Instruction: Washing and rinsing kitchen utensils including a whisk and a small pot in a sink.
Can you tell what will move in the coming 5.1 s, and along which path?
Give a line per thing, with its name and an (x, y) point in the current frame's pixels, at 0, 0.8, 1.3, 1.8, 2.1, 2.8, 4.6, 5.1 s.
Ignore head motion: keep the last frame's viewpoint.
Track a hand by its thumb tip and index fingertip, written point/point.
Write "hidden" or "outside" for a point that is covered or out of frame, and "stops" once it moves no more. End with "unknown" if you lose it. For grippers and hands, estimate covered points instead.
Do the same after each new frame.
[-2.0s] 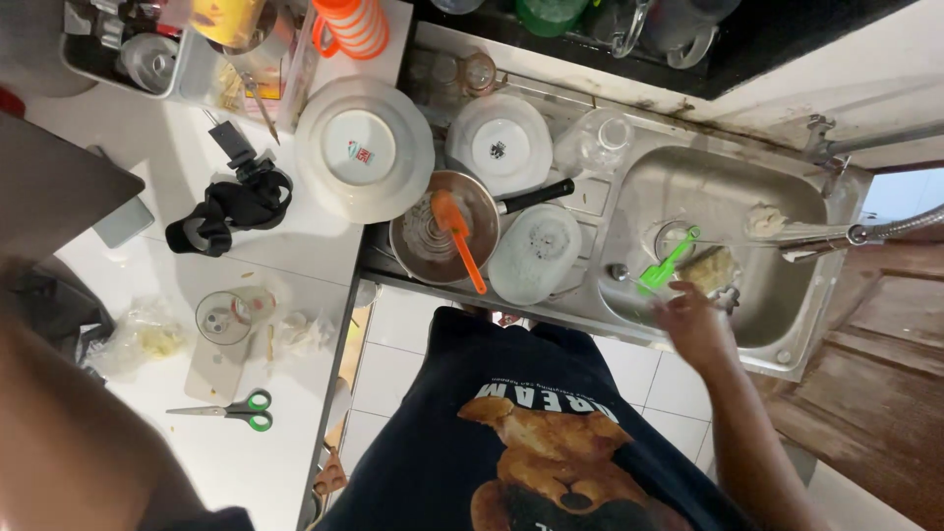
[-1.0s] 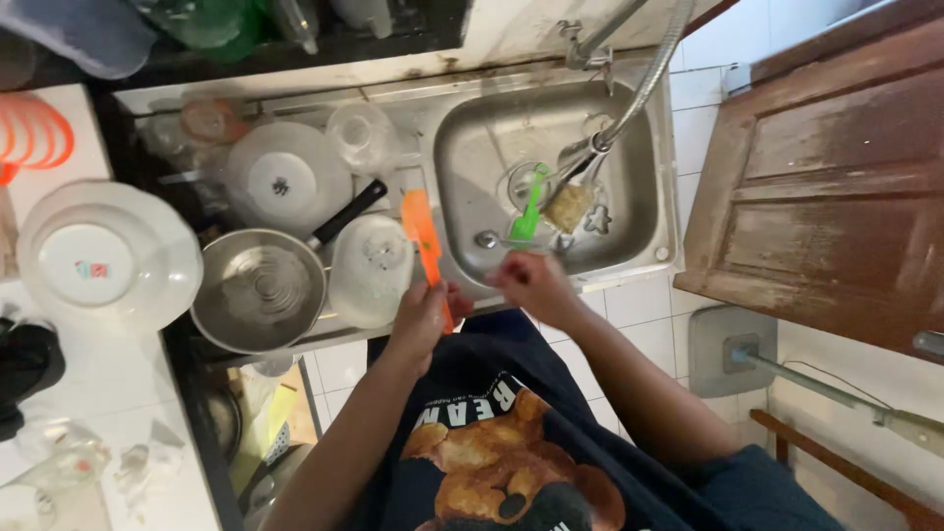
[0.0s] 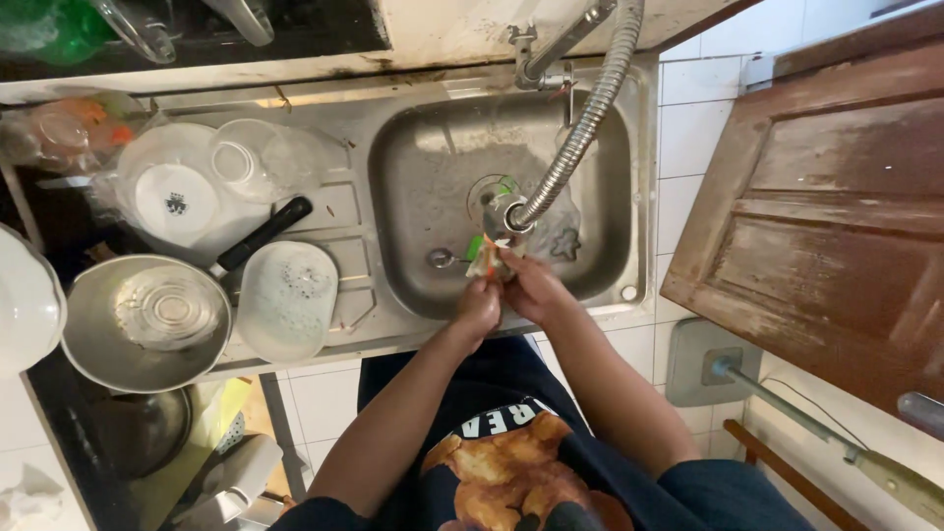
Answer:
orange spatula: (488, 265) (500, 263) (468, 269) (461, 268) (465, 262) (462, 265) (478, 247) (481, 233)
yellow-brown sponge: (499, 258) (573, 172) (499, 239) (485, 241) (498, 232) (488, 241) (515, 240) (494, 241)
left hand: (494, 278)/(503, 286) (486, 285)/(486, 307) (444, 289)/(437, 297) (433, 288)/(431, 292) (431, 290)/(429, 291) (441, 272)/(434, 273) (468, 261)/(460, 275) (478, 253)/(483, 275)
right hand: (508, 254)/(503, 247) (549, 184)/(574, 177) (507, 247)/(503, 249) (490, 248)/(470, 238) (506, 239)/(487, 230) (508, 239)/(486, 233) (511, 227)/(520, 229) (497, 241)/(504, 253)

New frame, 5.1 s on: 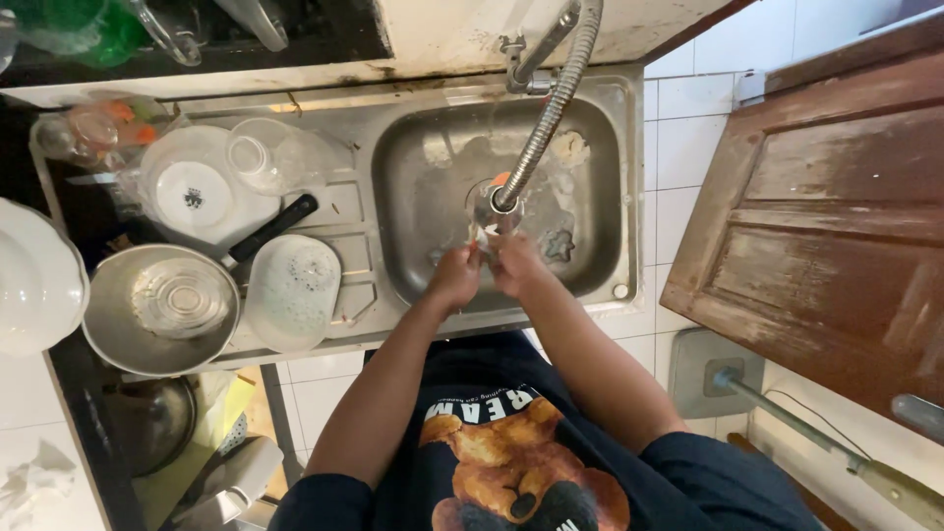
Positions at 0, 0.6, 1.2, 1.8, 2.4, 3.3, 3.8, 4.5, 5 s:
yellow-brown sponge: (494, 240) (500, 234) (514, 216) (552, 226) (558, 228) (553, 233) (547, 227) (559, 238) (568, 243)
left hand: (478, 249)/(482, 271) (483, 244)/(482, 262) (473, 242)/(470, 263) (473, 243)/(480, 268) (472, 246)/(463, 247) (468, 255)/(481, 256) (462, 274)/(457, 262) (484, 224)/(494, 227) (491, 209)/(497, 213)
right hand: (497, 240)/(504, 252) (504, 230)/(505, 224) (484, 216)/(515, 211) (550, 214)/(551, 211) (551, 218)/(555, 217) (538, 225)/(543, 224) (532, 221)/(538, 218) (547, 230)/(552, 230) (558, 233)/(562, 231)

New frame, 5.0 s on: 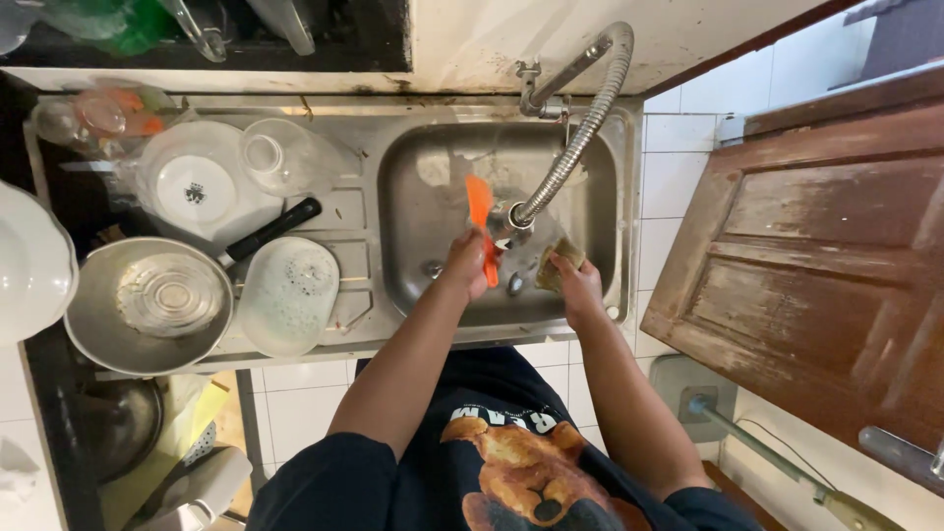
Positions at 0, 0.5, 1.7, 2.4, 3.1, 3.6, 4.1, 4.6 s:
orange spatula: (484, 229) (482, 254) (223, 297) outside hidden hidden hidden hidden
green spatula: (480, 250) (480, 250) (480, 250) (480, 250) (480, 250) (480, 250) (494, 244) (489, 233)
yellow-brown sponge: (559, 264) (554, 258) (541, 258) (506, 277) (512, 279) (524, 251) (513, 269) (502, 288)
left hand: (485, 227)/(490, 231) (477, 248)/(488, 247) (240, 311)/(227, 282) outside (183, 367)/(173, 354) (302, 393)/(294, 370) (380, 372)/(379, 360) (496, 248)/(492, 245)
right hand: (550, 253)/(554, 251) (545, 248)/(549, 246) (535, 256)/(541, 247) (518, 266)/(525, 269) (504, 262)/(520, 262) (499, 266)/(517, 252) (503, 239)/(510, 224) (485, 284)/(492, 282)

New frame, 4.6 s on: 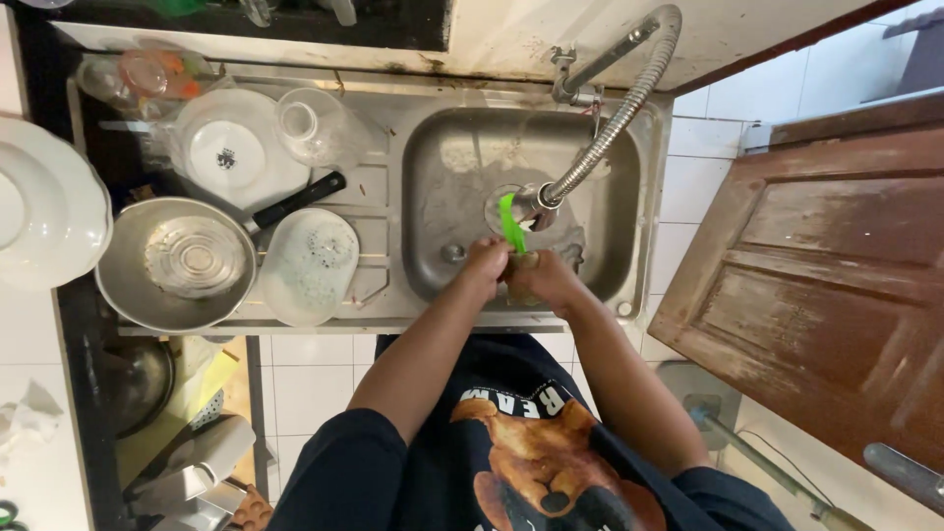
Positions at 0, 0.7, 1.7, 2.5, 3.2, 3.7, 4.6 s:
green spatula: (512, 227) (511, 258) hidden hidden (516, 232) (504, 235) (497, 205)
yellow-brown sponge: (522, 283) (529, 247) (497, 250) (497, 246) (505, 239) (550, 202) (585, 242)
left hand: (517, 242)/(512, 240) (511, 267)/(507, 269) (474, 270)/(471, 272) (462, 259)/(461, 265) (491, 259)/(489, 271) (485, 261)/(485, 273) (500, 219)/(503, 221)
right hand: (506, 277)/(512, 276) (522, 245)/(518, 253) (518, 264)/(504, 245) (509, 243)/(498, 241) (505, 234)/(513, 238) (533, 247)/(533, 216) (572, 244)/(583, 237)

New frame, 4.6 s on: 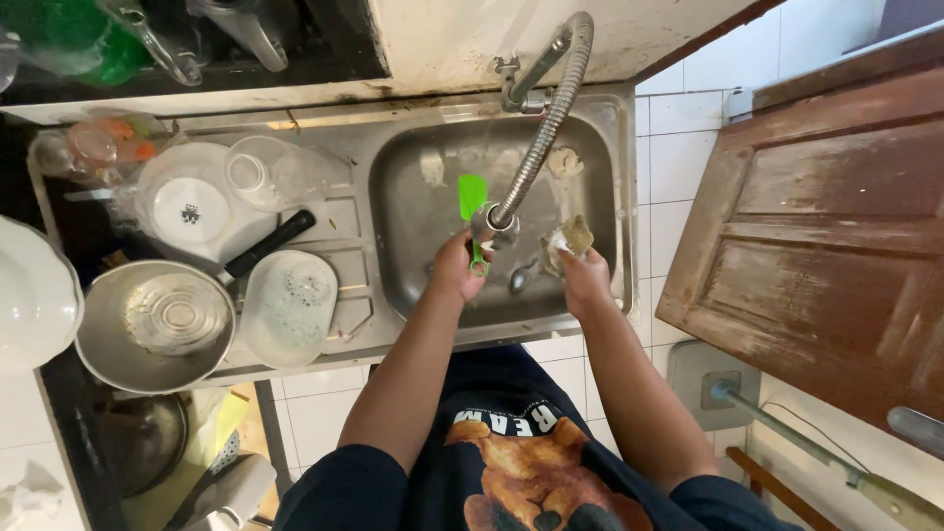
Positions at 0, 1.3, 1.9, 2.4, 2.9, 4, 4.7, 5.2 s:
green spatula: (475, 218) (488, 231) (489, 249) (481, 244) (487, 233) (473, 254) (463, 237) (412, 269)
yellow-brown sponge: (568, 243) (557, 236) (534, 216) (531, 219) (554, 234) (545, 231) (553, 263) (529, 258)
left hand: (479, 231)/(483, 232) (487, 251)/(490, 248) (479, 266)/(487, 268) (467, 260)/(477, 270) (474, 244)/(478, 245) (472, 269)/(476, 265) (470, 264)/(471, 260) (390, 306)/(396, 286)
right hand: (555, 247)/(566, 238) (547, 246)/(556, 233) (513, 228)/(516, 222) (511, 236)/(515, 216) (560, 251)/(554, 229) (557, 250)/(548, 224) (561, 276)/(554, 250) (532, 272)/(528, 251)

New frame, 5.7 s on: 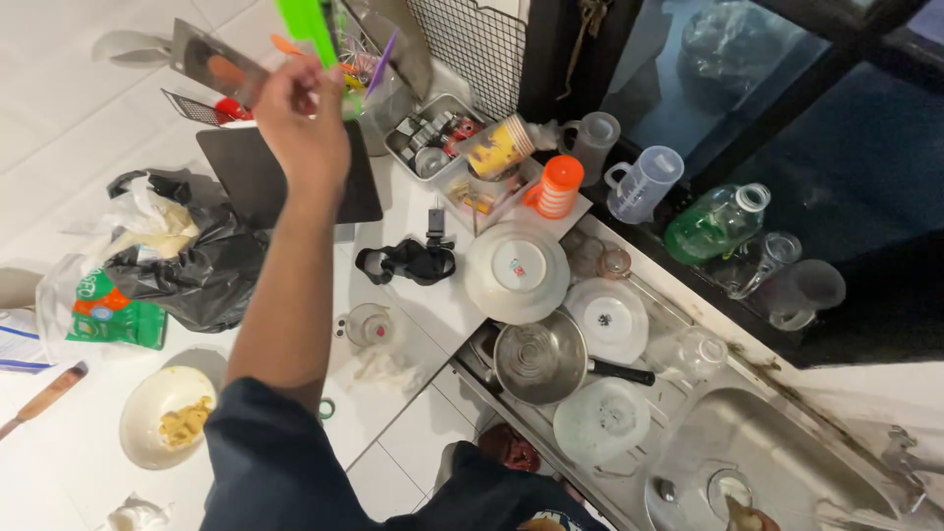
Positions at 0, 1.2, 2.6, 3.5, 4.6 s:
yellow-brown sponge: (742, 515) outside outside outside outside
small steel pot with black handle: (540, 355) (532, 361) (742, 526) outside outside
left hand: (336, 74)/(331, 73) (506, 390)/(506, 396) (712, 512)/(690, 519) outside outside
right hand: (733, 500)/(738, 492) outside/(760, 527) outside outside outside

